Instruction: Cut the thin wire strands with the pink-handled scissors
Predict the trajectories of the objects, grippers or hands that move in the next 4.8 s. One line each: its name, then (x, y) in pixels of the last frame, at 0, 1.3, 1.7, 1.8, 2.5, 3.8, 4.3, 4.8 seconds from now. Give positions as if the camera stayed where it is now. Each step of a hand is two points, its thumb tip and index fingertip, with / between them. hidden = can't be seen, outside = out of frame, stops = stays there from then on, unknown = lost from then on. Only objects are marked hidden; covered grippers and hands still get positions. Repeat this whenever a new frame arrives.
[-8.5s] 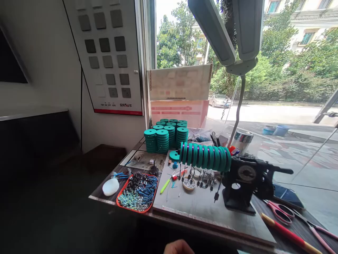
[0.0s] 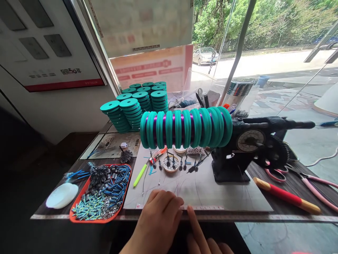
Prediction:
pink-handled scissors: (278, 171) (278, 171) (278, 171) (278, 171) (273, 169) hidden hidden outside
thin wire strands: (183, 198) (178, 198) (178, 198) (178, 198) (176, 197) (208, 235) (213, 238) (222, 232)
left hand: (180, 203)/(184, 207) (178, 203)/(181, 213) (178, 203)/(180, 215) (179, 204)/(180, 214) (179, 206)/(183, 217) (203, 236)/(210, 246) (205, 237)/(213, 249) (216, 228)/(215, 241)

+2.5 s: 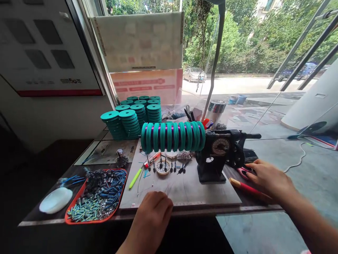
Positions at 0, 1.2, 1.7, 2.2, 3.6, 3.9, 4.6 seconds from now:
pink-handled scissors: (246, 172) hidden hidden (241, 248) hidden outside (212, 236)
thin wire strands: (168, 193) (192, 222) (197, 225) (206, 224) (206, 224) (205, 240) (180, 203)
left hand: (170, 200)/(174, 210) (189, 223)/(194, 230) (191, 225)/(196, 232) (201, 221)/(200, 231) (195, 235)/(210, 231) (199, 241)/(203, 246) (177, 202)/(179, 209)

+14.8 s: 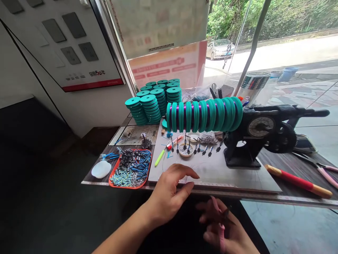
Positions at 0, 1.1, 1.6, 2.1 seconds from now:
pink-handled scissors: (220, 222) (230, 207) (237, 216) (199, 212)
thin wire strands: (196, 181) (210, 201) (204, 180) (200, 180)
left hand: (191, 184)/(200, 182) (206, 203)/(208, 209) (202, 177)/(201, 186) (195, 180)/(196, 185)
right hand: (204, 229)/(202, 210) (215, 204)/(222, 210) (213, 205)/(221, 205) (204, 208)/(202, 214)

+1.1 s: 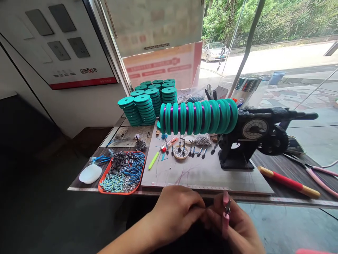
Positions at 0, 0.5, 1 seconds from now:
pink-handled scissors: (226, 213) (232, 223) (194, 219)
thin wire strands: (205, 207) (199, 184) (195, 183)
left hand: (202, 209)/(204, 215) (197, 181)/(196, 190) (190, 184)/(191, 189)
right hand: (211, 211)/(218, 216) (209, 212)/(217, 211) (199, 215)/(197, 220)

